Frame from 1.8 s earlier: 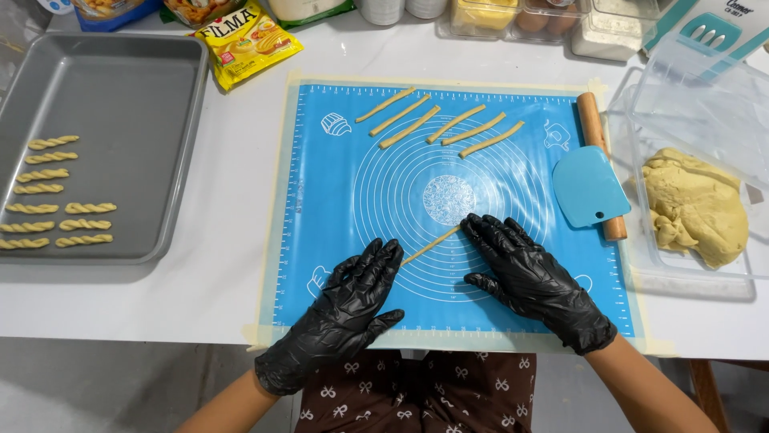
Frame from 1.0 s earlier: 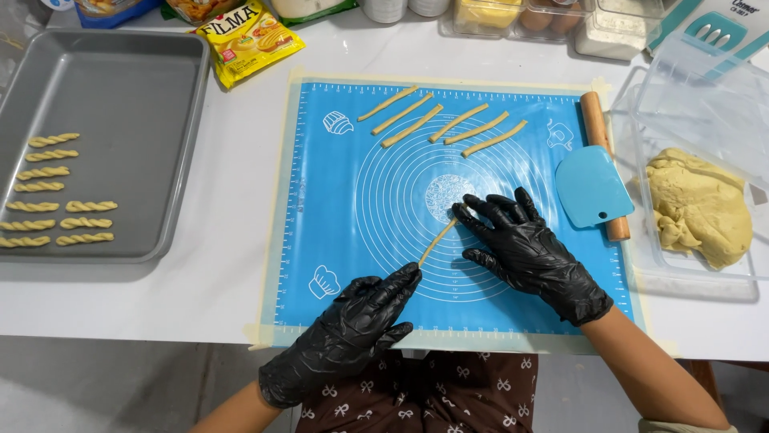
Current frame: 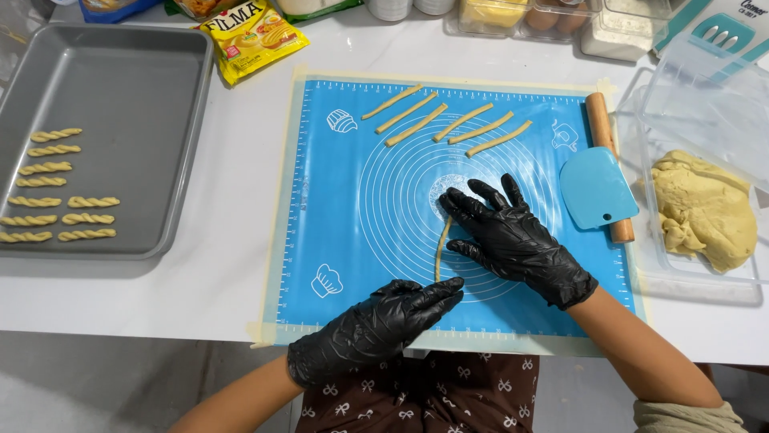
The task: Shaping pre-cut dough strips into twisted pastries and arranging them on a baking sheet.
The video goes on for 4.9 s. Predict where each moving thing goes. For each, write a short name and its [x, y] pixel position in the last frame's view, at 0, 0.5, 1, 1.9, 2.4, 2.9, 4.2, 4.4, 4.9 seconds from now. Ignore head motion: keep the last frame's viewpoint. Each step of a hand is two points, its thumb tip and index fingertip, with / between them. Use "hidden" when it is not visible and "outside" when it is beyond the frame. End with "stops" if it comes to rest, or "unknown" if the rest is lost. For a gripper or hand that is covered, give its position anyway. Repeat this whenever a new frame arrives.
dough strip: [441, 247] [442, 240] [438, 235] [441, 239] [444, 230] [460, 174] [498, 131] [498, 128] [495, 117]
left hand: [413, 321]/[459, 297] [427, 303]/[449, 293] [422, 309]/[435, 276] [437, 325]/[454, 294] [450, 292]/[452, 282] [455, 151]/[463, 130] [488, 147]/[501, 52] [482, 137]/[489, 60] [473, 121]/[485, 103]
right hand: [454, 246]/[441, 202] [472, 223]/[443, 205] [480, 225]/[451, 207] [468, 220]/[432, 200] [452, 197]/[428, 188] [492, 178]/[484, 114] [529, 144]/[531, 111] [535, 143]/[537, 108] [534, 135]/[541, 105]

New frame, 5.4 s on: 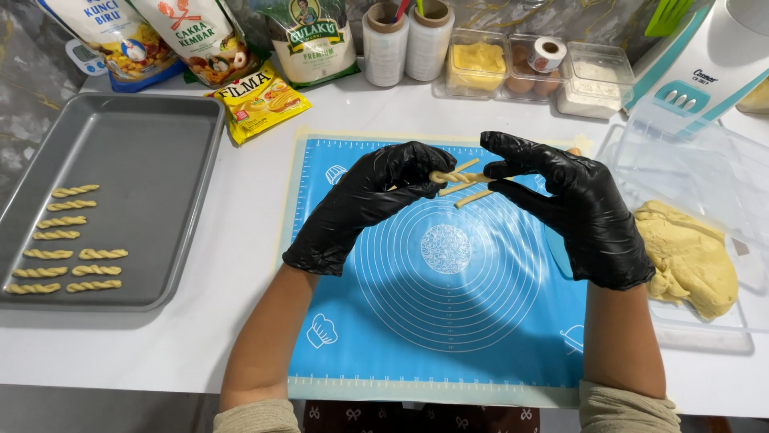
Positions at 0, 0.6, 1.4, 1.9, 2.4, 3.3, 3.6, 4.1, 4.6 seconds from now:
dough strip: [460, 177] [456, 177] [412, 207] [251, 208] [62, 233] [103, 235] [106, 234] [100, 236] [108, 237]
left hand: [442, 187]/[450, 168] [437, 169]/[446, 158] [398, 190]/[408, 171] [53, 297]/outside [64, 301]/outside [61, 303]/outside [63, 302]/outside [62, 303]/outside [42, 308]/outside
right hand: [493, 189]/[488, 138] [471, 189]/[465, 139] [415, 211]/[401, 188] [244, 207]/[234, 195] [63, 243]/[62, 229] [111, 236]/[92, 232] [124, 236]/[97, 224] [128, 245]/[98, 231] [128, 235]/[101, 218]

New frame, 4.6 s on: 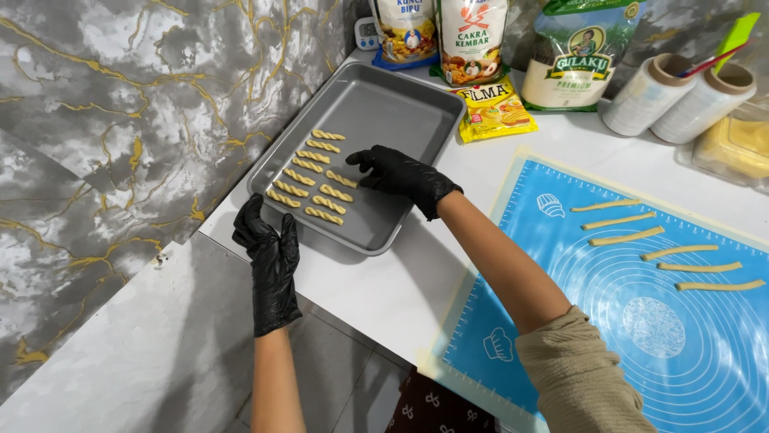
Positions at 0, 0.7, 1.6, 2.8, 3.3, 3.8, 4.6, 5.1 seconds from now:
dough strip: [606, 204] [606, 204] [662, 272] [661, 346] [657, 361] [650, 337] [652, 352] [639, 326]
left hand: [290, 218]/[257, 196] [527, 236]/[537, 222] [609, 262]/[653, 243] [653, 387]/[668, 329] [626, 393]/[661, 333] [655, 384]/[665, 315] [617, 409]/[657, 354] [635, 364]/[654, 292]
right hand: [364, 187]/[352, 165] [644, 207]/[636, 197] [722, 293]/[719, 269] [663, 390]/[661, 337] [683, 394]/[687, 335] [638, 388]/[655, 326] [672, 410]/[660, 359] [637, 357]/[652, 304]

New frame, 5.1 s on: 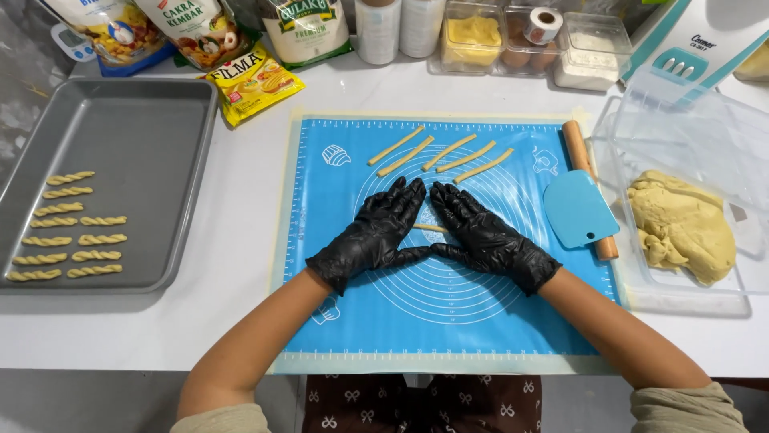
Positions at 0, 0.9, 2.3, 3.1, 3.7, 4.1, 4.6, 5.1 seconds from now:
dough strip: [429, 227] hidden [443, 271] stops
left hand: [428, 262]/[425, 194] [411, 310]/[425, 257] [406, 274]/[421, 216] [455, 302]/[443, 227] [448, 300]/[438, 231] stops
right hand: [437, 254]/[430, 205] [454, 304]/[434, 260] [489, 304]/[490, 246] [453, 357]/[465, 291] [458, 353]/[471, 288] [457, 351]/[469, 285] [454, 344]/[466, 281] [455, 336]/[467, 273]

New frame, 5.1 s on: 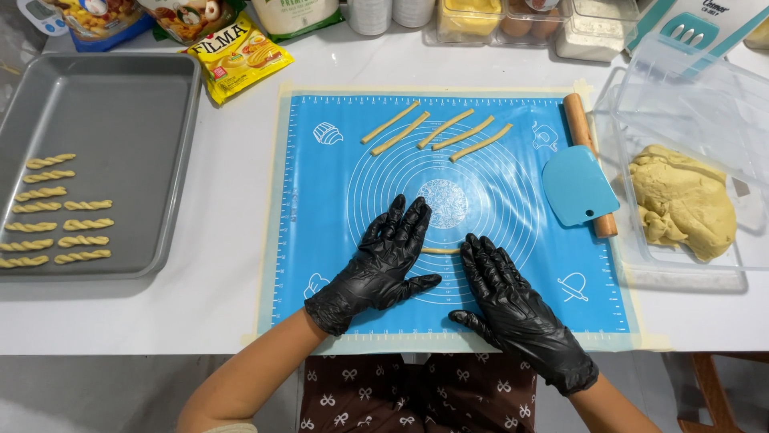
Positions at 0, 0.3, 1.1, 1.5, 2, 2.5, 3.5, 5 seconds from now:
dough strip: [440, 251] [439, 251] [442, 242] [437, 250] [437, 245] [432, 247] [430, 245] [437, 235]
left hand: [442, 280]/[430, 213] [441, 280]/[430, 214] [436, 324]/[440, 256] [428, 317]/[425, 250] [435, 340]/[434, 275] [419, 338]/[418, 278] [415, 330]/[426, 289] [429, 321]/[455, 301]
right hand: [451, 316]/[463, 253] [450, 314]/[460, 252] [441, 279]/[442, 223] [457, 295]/[454, 242] [450, 267]/[440, 217] [460, 273]/[452, 221] [460, 259]/[442, 216] [453, 216]/[421, 199]

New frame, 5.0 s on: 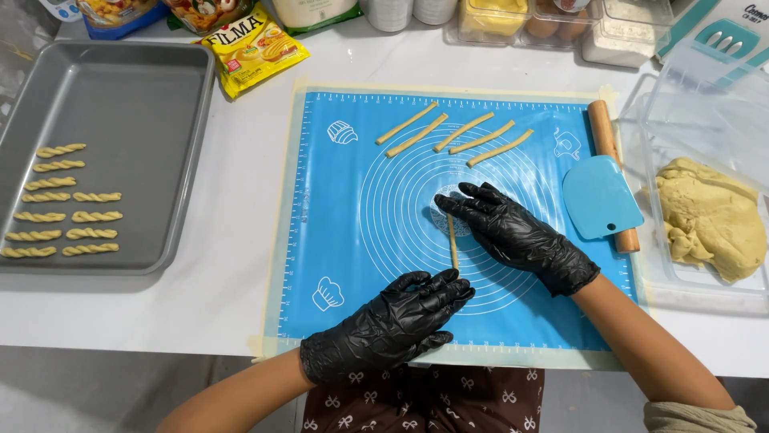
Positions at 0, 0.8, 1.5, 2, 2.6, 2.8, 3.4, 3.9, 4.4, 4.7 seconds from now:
dough strip: [453, 243] [455, 236] [466, 187] [472, 164] [476, 159] [488, 151] [480, 139] [486, 139] stops
left hand: [441, 332]/[469, 313] [452, 275]/[482, 280] [465, 157]/[474, 150] [483, 143]/[493, 131] [499, 188]/[507, 94] [495, 165]/[509, 97] [479, 168]/[483, 130] [468, 147]/[484, 123] [463, 139]/[479, 122] [467, 155]/[484, 120]
right hand: [470, 224]/[438, 205] [449, 209]/[420, 192] [488, 186]/[478, 143] [498, 143]/[485, 101] [505, 140]/[495, 114] [509, 151]/[503, 110] [526, 145]/[518, 120] [527, 140]/[520, 119] [530, 138]/[521, 118] [532, 132]/[524, 111]

